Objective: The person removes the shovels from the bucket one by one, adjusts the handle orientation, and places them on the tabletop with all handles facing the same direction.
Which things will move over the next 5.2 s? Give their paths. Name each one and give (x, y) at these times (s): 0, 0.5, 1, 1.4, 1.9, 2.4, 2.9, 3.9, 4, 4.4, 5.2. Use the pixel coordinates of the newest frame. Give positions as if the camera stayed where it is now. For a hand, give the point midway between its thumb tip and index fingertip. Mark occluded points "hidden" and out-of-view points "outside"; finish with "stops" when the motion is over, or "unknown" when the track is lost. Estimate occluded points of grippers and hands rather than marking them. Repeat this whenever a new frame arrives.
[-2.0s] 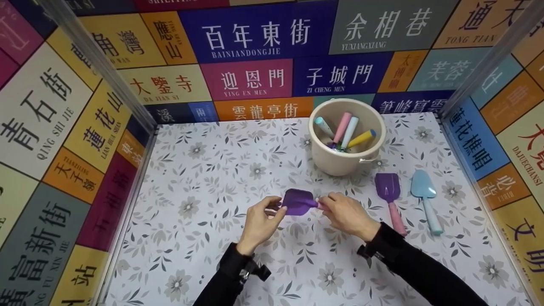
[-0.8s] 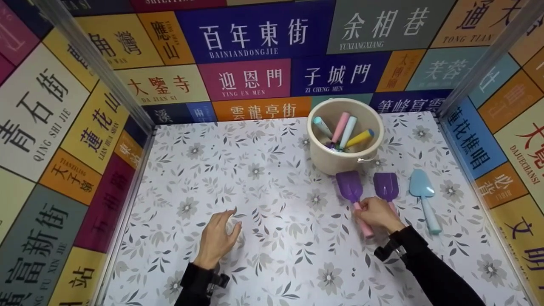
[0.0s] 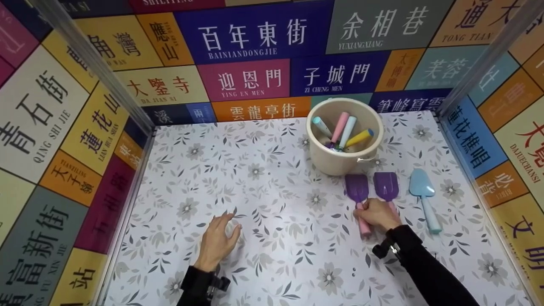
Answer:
left hand: (242, 216) (242, 217) (242, 216) (251, 214) (266, 212) (285, 215) (292, 216) (296, 220) stops
right hand: (363, 209) (363, 206) (370, 193) (377, 187) (388, 177) (384, 145) (363, 133) (361, 132) (361, 133) (362, 138) (357, 134)

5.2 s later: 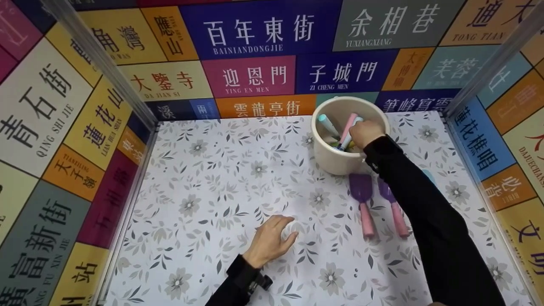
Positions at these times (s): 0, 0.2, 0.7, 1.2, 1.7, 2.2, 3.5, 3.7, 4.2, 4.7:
green shovel with yellow handle: (353, 144) (354, 142) (368, 134) (381, 133) (389, 134) (385, 147) (339, 179) (326, 186) (316, 193) (314, 193)
left hand: (300, 222) (299, 222) (298, 223) (290, 221) (282, 220) (277, 220) (282, 186) (287, 180) (289, 178) (293, 178)
right hand: (362, 134) (361, 132) (376, 128) (392, 129) (416, 128) (412, 150) (363, 181) (350, 186) (340, 192) (335, 196)

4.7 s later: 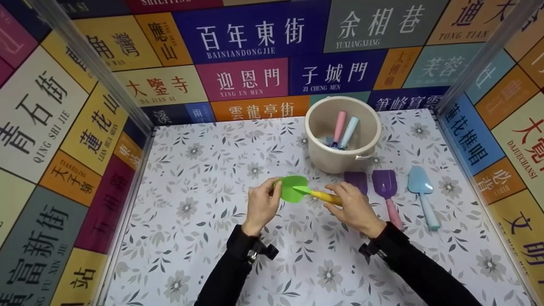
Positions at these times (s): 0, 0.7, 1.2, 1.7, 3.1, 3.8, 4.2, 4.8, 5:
green shovel with yellow handle: (309, 191) (314, 199) (314, 199) (322, 196) (328, 199) (322, 201) stops
left hand: (287, 177) (299, 184) (300, 184) (296, 185) (248, 211) stops
right hand: (330, 193) (325, 200) (326, 201) (332, 198) (334, 209) (327, 208) stops

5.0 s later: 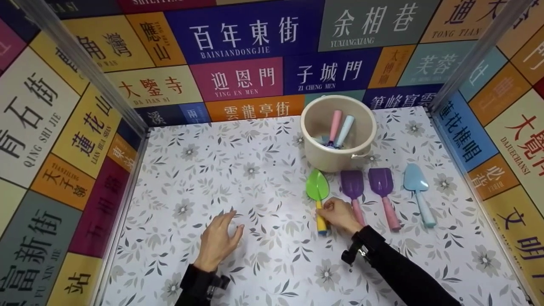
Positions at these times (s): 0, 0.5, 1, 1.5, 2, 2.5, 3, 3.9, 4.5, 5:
light blue shovel with teal handle tip: (324, 140) (324, 140) (324, 140) (324, 140) (324, 140) (324, 140) hidden hidden (325, 134) (328, 124)
left hand: (244, 214) (252, 211) (265, 211) (271, 214) (273, 214) (273, 214) (272, 215) (271, 217) (268, 216) (265, 216)
right hand: (326, 206) (337, 203) (358, 187) (363, 142) (336, 126) (324, 134) (321, 138) (319, 139) (331, 127) (341, 111)

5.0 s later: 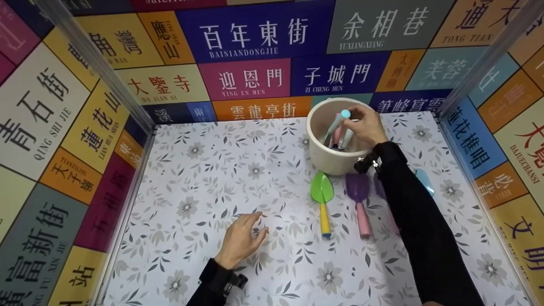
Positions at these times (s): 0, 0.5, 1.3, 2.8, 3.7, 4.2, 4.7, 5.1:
light blue shovel with teal handle tip: (335, 127) (347, 127) (353, 127) (293, 183) (273, 179) (277, 184) (281, 187) (290, 179)
left hand: (269, 216) (265, 217) (258, 188) (304, 177) (268, 168) (270, 175) (276, 178) (273, 173)
right hand: (348, 114) (373, 107) (383, 109) (306, 171) (317, 165) (301, 179) (300, 181) (311, 171)

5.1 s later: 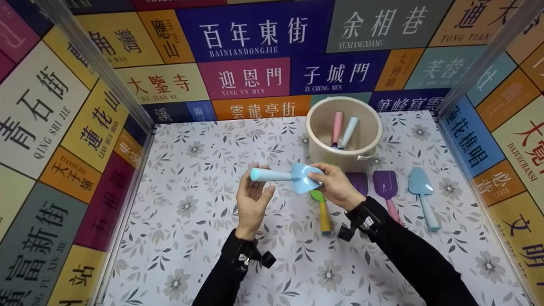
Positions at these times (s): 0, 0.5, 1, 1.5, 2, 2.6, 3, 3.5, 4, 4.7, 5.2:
light blue shovel with teal handle tip: (291, 177) (303, 179) (299, 190) (297, 194) (298, 194) (288, 184) (284, 181) (283, 193) (281, 199) stops
left hand: (273, 171) (284, 182) (294, 194) (289, 196) (291, 196) (289, 189) (290, 189) (290, 199) (288, 206) (287, 201) (270, 195)
right hand: (311, 169) (328, 163) (321, 173) (317, 175) (319, 174) (343, 192) (353, 208) (364, 212) (368, 215) stops

